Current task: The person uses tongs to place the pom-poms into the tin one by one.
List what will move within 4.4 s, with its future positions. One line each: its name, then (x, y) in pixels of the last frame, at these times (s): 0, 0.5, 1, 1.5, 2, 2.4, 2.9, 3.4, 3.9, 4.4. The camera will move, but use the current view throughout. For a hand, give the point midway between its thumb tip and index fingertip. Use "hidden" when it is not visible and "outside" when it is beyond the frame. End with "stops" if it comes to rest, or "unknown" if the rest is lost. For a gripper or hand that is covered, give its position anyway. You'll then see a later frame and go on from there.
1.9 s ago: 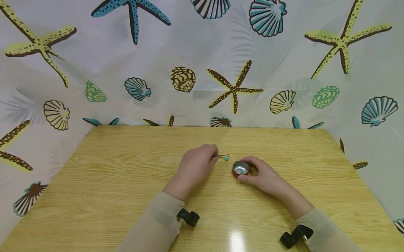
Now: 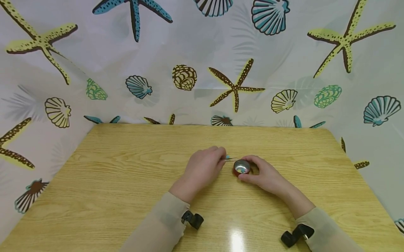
small metal tongs: (230, 160) (223, 154) (220, 155) (219, 157) (219, 157) (219, 157) (219, 155) (226, 153) (231, 158) (233, 162)
blue pom-pom: (227, 157) (227, 157) (227, 157) (227, 157) (226, 158) (225, 158) (226, 155) (234, 154) (240, 159) (242, 167)
left hand: (212, 158) (206, 154) (204, 154) (203, 156) (204, 156) (203, 156) (204, 154) (209, 153) (214, 157) (216, 160)

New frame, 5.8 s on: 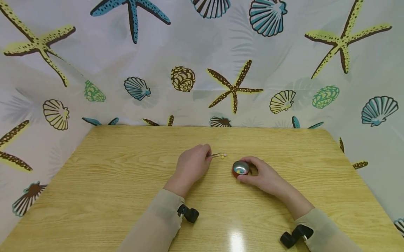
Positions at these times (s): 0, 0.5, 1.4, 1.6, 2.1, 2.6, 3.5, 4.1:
small metal tongs: (215, 155) (215, 156) (214, 155) (214, 153) (218, 153) (229, 157) (233, 163) (224, 153)
yellow pom-pom: (222, 157) (222, 157) (221, 155) (222, 153) (227, 151) (237, 157) (241, 171) hidden
left hand: (199, 155) (199, 156) (198, 154) (198, 153) (202, 153) (210, 156) (214, 161) (207, 154)

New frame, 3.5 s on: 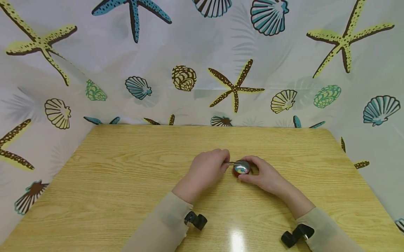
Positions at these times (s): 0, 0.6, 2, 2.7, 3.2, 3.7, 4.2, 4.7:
small metal tongs: (234, 162) (225, 153) (215, 156) (215, 152) (218, 150) (228, 153) (233, 160) (234, 162)
yellow pom-pom: (223, 155) (223, 155) (223, 155) (223, 152) (227, 149) (237, 153) (243, 162) (244, 164)
left hand: (215, 161) (207, 154) (198, 155) (198, 153) (202, 151) (210, 153) (215, 158) (216, 160)

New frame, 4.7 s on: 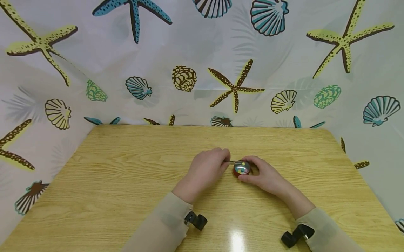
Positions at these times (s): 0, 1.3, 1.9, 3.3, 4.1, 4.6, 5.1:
small metal tongs: (234, 162) (234, 164) (225, 152) (217, 155) (218, 153) (225, 155) (231, 164)
pale pink pom-pom: (223, 155) (223, 155) (223, 155) (223, 155) (225, 152) (233, 154) (240, 165)
left hand: (216, 160) (215, 162) (208, 153) (201, 155) (201, 154) (208, 154) (214, 161)

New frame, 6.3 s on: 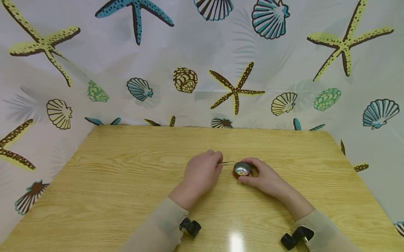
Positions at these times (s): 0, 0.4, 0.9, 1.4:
small metal tongs: (226, 163) (218, 160) (214, 160) (211, 160)
left hand: (209, 161) (201, 159) (198, 159) (195, 160)

